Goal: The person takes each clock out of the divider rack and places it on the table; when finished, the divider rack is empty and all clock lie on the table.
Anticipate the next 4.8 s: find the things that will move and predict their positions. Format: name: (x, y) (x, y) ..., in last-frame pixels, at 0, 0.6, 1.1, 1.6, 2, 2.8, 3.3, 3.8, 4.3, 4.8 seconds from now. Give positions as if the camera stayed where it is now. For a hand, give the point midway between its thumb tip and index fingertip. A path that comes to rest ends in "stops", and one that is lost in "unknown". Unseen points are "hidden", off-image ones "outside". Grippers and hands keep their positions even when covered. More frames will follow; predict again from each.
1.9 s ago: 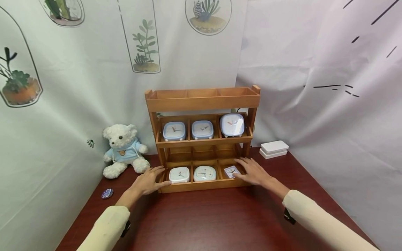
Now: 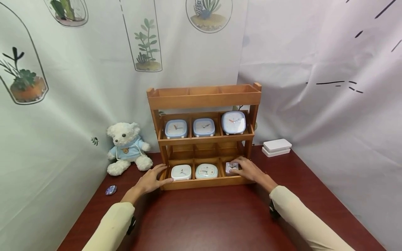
small square lilac clock: (232, 168) (234, 164) (254, 156) (262, 162) (260, 160) stops
right hand: (228, 169) (232, 166) (253, 159) (262, 164) (259, 162) (248, 163) (222, 164) (206, 169) (202, 172) (201, 173)

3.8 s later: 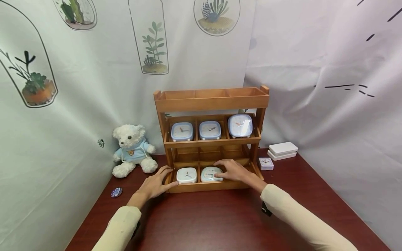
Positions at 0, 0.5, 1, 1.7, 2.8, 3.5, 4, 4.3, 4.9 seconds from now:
round white clock: (212, 174) (211, 174) (211, 174) (225, 165) (277, 172) (287, 174) (283, 167) stops
right hand: (212, 171) (207, 175) (207, 176) (221, 167) (275, 172) (286, 176) (284, 168) (282, 167) (262, 164)

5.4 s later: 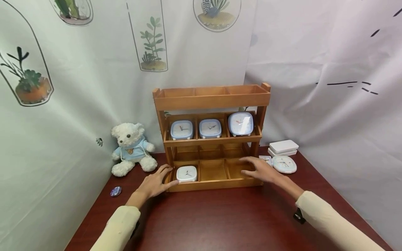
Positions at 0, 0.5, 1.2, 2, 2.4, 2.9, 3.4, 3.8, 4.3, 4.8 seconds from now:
white rounded-square clock: (187, 174) (187, 174) (186, 172) (185, 173) (185, 172) (185, 170) (192, 169) (205, 176) (231, 191) (256, 195)
right hand: (239, 167) (212, 167) (180, 174) (178, 175) (178, 174) (179, 171) (186, 170) (199, 178) (226, 194) (251, 198)

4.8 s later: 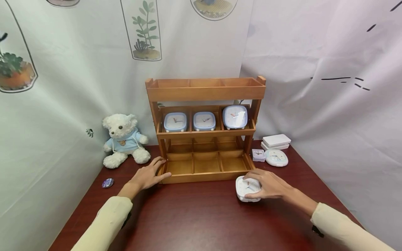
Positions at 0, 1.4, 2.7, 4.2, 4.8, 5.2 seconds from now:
white rounded-square clock: (248, 188) (265, 166) stops
large blue alarm clock: (235, 117) (235, 117) (235, 117) (255, 121) (284, 141) (294, 159)
right hand: (243, 191) (261, 166) (232, 121) (252, 123) (280, 143) (290, 160)

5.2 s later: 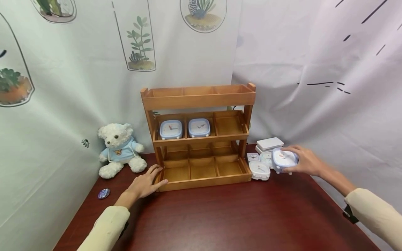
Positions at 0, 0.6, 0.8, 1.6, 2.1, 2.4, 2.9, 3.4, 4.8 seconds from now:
large blue alarm clock: (285, 160) (283, 170) (283, 170) (281, 165) stops
light blue alarm clock: (199, 128) (199, 128) (199, 128) (199, 128) (199, 128) (199, 128) (199, 128) (199, 128) (222, 136)
right hand: (282, 161) (280, 170) (280, 170) (261, 154) (239, 143) (227, 135) (205, 127) (194, 128) (216, 139)

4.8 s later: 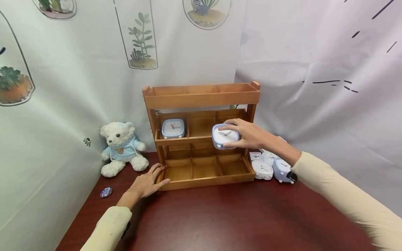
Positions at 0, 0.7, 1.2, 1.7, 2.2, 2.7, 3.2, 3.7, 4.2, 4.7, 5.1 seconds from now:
light blue alarm clock: (225, 136) (256, 155) (271, 169) (272, 185) (267, 186) stops
right hand: (219, 139) (251, 158) (265, 173) (267, 189) (261, 190) (261, 188) (257, 180) (242, 165) (224, 148) (192, 134) (174, 129)

